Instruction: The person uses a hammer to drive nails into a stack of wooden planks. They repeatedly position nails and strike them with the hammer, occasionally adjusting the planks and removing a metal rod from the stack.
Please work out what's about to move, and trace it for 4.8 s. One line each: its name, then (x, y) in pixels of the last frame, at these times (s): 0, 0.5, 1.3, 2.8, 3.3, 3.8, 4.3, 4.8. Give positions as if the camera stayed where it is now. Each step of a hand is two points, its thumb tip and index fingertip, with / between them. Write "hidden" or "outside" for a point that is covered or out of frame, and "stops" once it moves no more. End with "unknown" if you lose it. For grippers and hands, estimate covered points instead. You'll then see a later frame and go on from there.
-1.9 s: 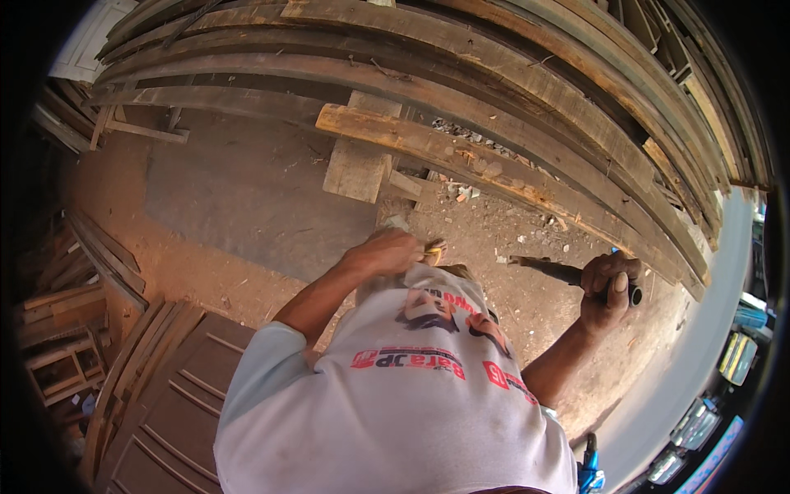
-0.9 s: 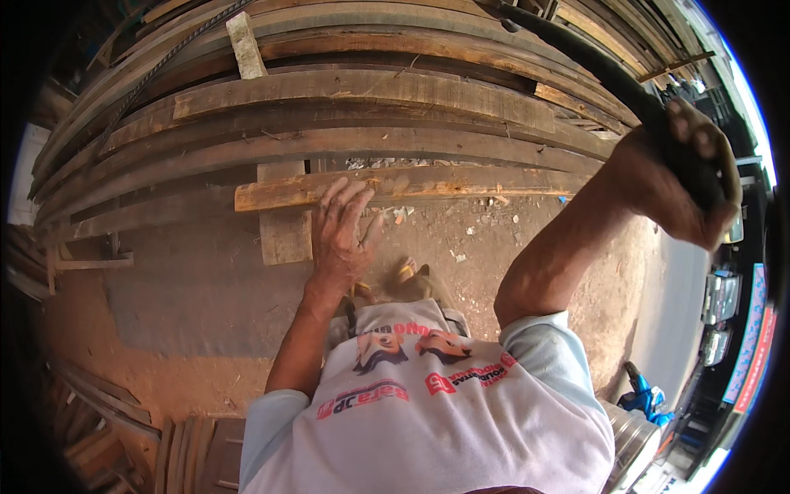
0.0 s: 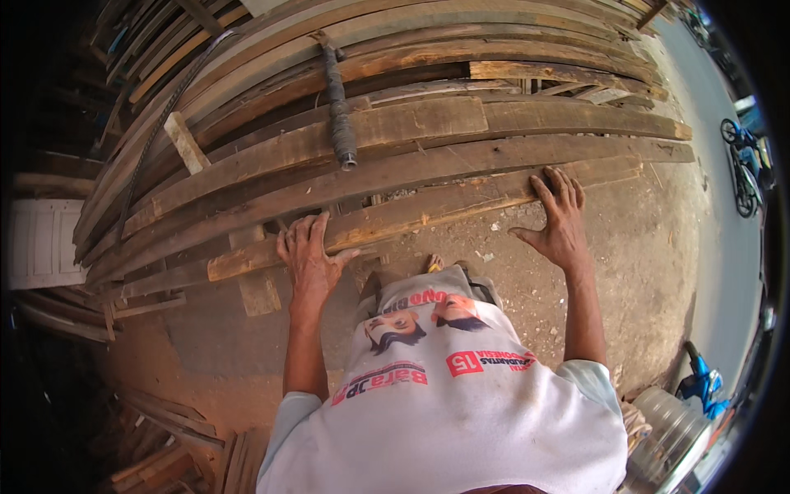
short wooden plank with orange patches: (438, 205) (418, 208) (391, 229) (407, 199) (422, 225) (430, 223) (423, 233) (423, 233)
long ribbed steel crowbar: (160, 121) (160, 121) (160, 121) (160, 121) (160, 121) (200, 104) (211, 110) (207, 109)
left hand: (353, 255)/(325, 213) (369, 286)/(343, 260) (323, 271)/(357, 232) (249, 368)/(257, 362) (168, 284)/(176, 275) (118, 217)/(130, 210) (127, 212)/(144, 203) (122, 212)/(129, 204)
right hand: (524, 220)/(538, 174) (566, 210)/(549, 175) (564, 245)/(559, 213) (310, 244)/(318, 220) (303, 241)/(321, 226) (272, 245)/(279, 243) (239, 239)/(249, 242) (242, 235)/(252, 240)

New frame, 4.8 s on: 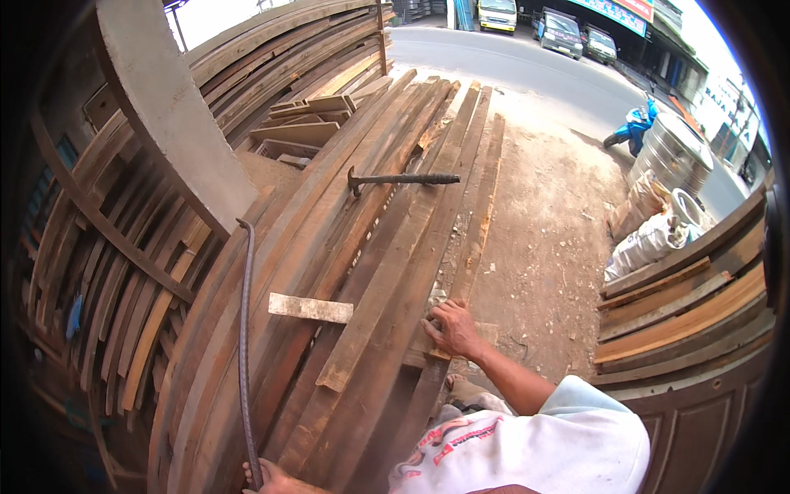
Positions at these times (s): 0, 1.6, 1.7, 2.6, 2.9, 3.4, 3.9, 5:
short wooden plank with orange patches: (478, 228) (478, 228) (478, 228) (478, 228) (478, 228) (478, 228) (485, 213) (483, 220)
long ribbed steel crowbar: (243, 340) (335, 452) (356, 458) (340, 480) (359, 489) outside (358, 484) (376, 486)
right hand: (428, 321)/(436, 317) outside outside (341, 488)/(335, 477) (368, 481)/(363, 476) (389, 438)/(391, 406) (433, 342)/(442, 325) (435, 330)/(438, 319)

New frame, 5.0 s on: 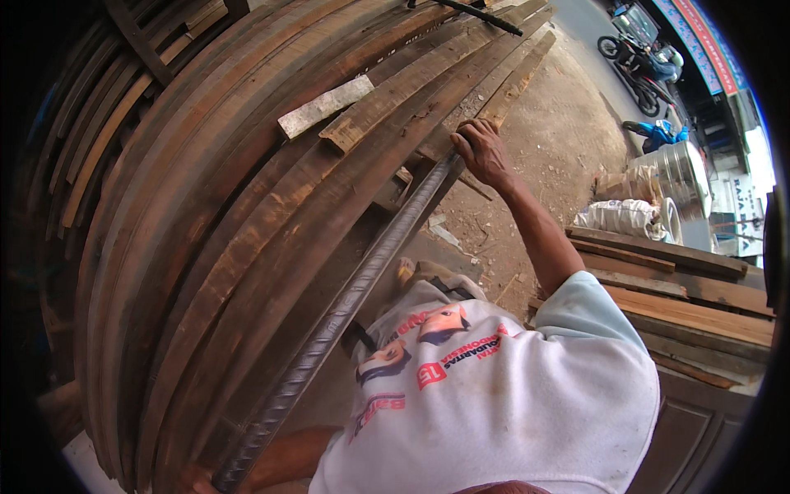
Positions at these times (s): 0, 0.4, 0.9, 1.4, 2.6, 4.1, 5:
short wooden plank with orange patches: (516, 83) (513, 82) (513, 96) (513, 96) (513, 96) (532, 198) (513, 206)
long ribbed steel crowbar: (352, 296) (359, 307) (342, 311) (346, 332) (382, 323) (383, 226) (383, 226)
left hand: outside outside/(226, 486) unknown
right hand: (455, 138)/(458, 132) (441, 157)/(444, 138) (374, 273)/(365, 259) (390, 254)/(380, 237) (347, 354)/(317, 331) (577, 203)/(576, 202) (563, 208)/(562, 208)

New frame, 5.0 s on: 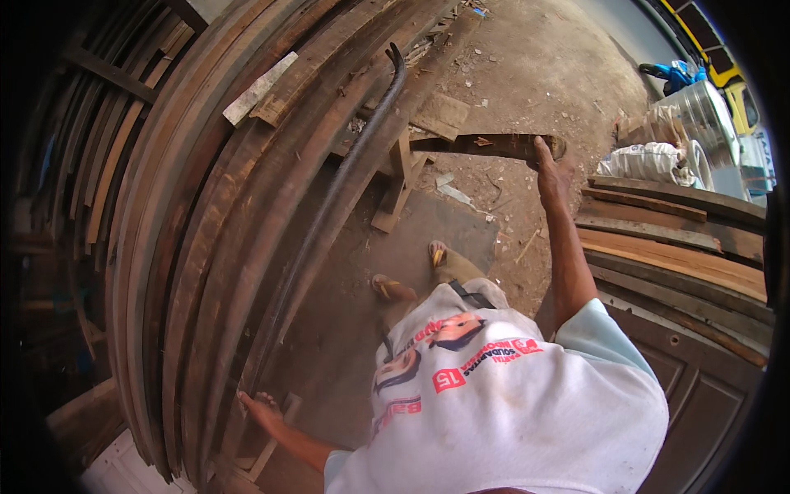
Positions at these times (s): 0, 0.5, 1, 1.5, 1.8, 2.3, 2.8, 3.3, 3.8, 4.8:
short wooden plank with orange patches: (481, 144) (497, 139) (549, 174) (564, 215) (619, 254) (648, 305) (637, 288) stops
long ribbed steel crowbar: (323, 210) (323, 210) (323, 210) (323, 210) (323, 210) (323, 210) (323, 210) (323, 210) (351, 155) (322, 212)
left hand: (241, 393)/(250, 394) (244, 360)/(270, 357) (258, 328)/(290, 322) (348, 287)/(355, 299) (319, 289)/(338, 293) (379, 260)/(390, 269) (391, 281)/(391, 292) (311, 273)/(289, 277) (306, 265)/(288, 259) (285, 312)/(269, 307)
right hand: (539, 137)/(542, 138) (544, 131)/(548, 131) (588, 165)/(591, 172) (595, 229)/(596, 232) (656, 268)/(652, 275) (682, 313)/(679, 323) (607, 289)/(605, 295) (569, 244)/(566, 247) (505, 225)/(506, 229) (322, 195)/(332, 211)

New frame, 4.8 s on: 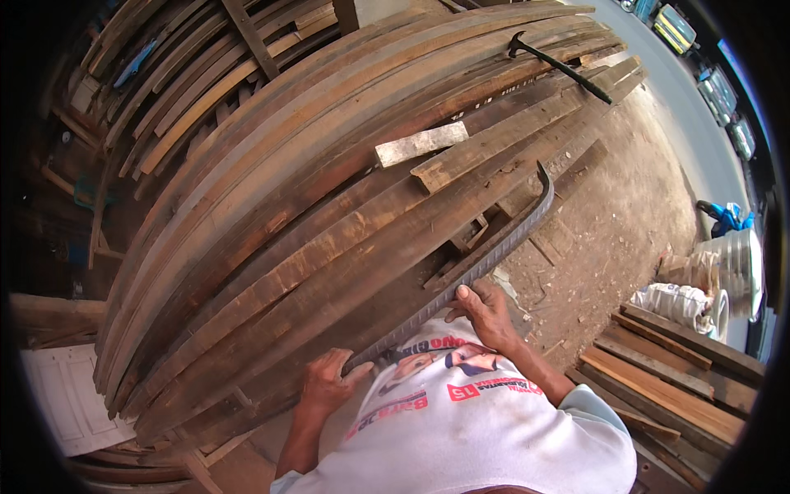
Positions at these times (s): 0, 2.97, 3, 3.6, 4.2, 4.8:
claw hammer with black wrapped handle: (559, 67) (638, 222) (643, 220) (611, 215) (602, 221) (615, 276)
long ribbed steel crowbar: (451, 296) (321, 113) stops
long dark brown wooden plank: (413, 303) (474, 280) (474, 276) (474, 265) (473, 262) (487, 282)
left hand: (366, 363)/(349, 352) (472, 289)/(438, 277) (469, 281)/(433, 278) (462, 263)/(428, 281) (463, 273)/(419, 277) (468, 310)/(456, 292)
right hand: (458, 283)/(450, 293) (627, 249)/(623, 251) (633, 245)/(629, 246) (618, 221)/(621, 227) (609, 228)/(613, 234) (613, 270)/(610, 282)

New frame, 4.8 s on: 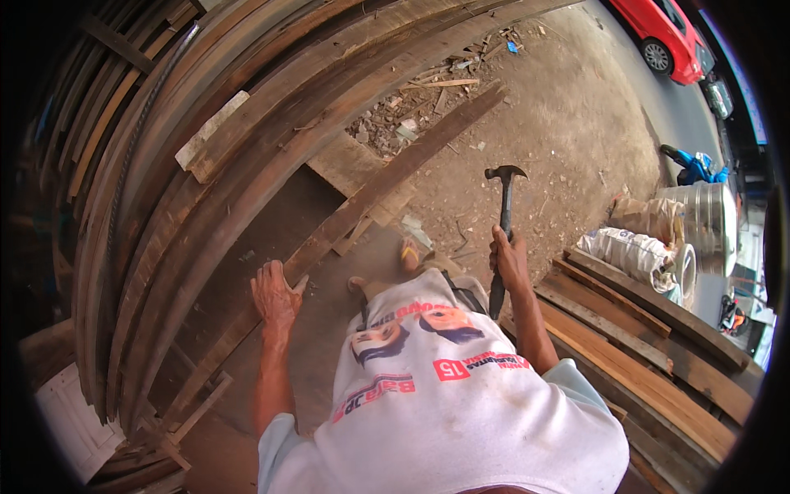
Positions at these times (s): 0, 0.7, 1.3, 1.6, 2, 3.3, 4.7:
claw hammer with black wrapped handle: (504, 232) (488, 230) (506, 216) (501, 218) (514, 176) (353, 163) (416, 99)
long dark brown wooden plank: (309, 253) (319, 251) (316, 214) (328, 209) (310, 237) (309, 239) (304, 246)
left hand: (303, 282)/(280, 266) (304, 287)/(285, 264) (286, 273)/(275, 240) (294, 276)/(274, 239) (288, 247)/(275, 245) (284, 251)/(271, 252) (283, 248)/(271, 259)
right hand: (495, 225)/(497, 240) (486, 233)/(489, 216) (516, 226)/(499, 210) (485, 217)/(494, 203) (528, 137)/(521, 147) (325, 172)/(325, 164) (367, 66)/(381, 75)

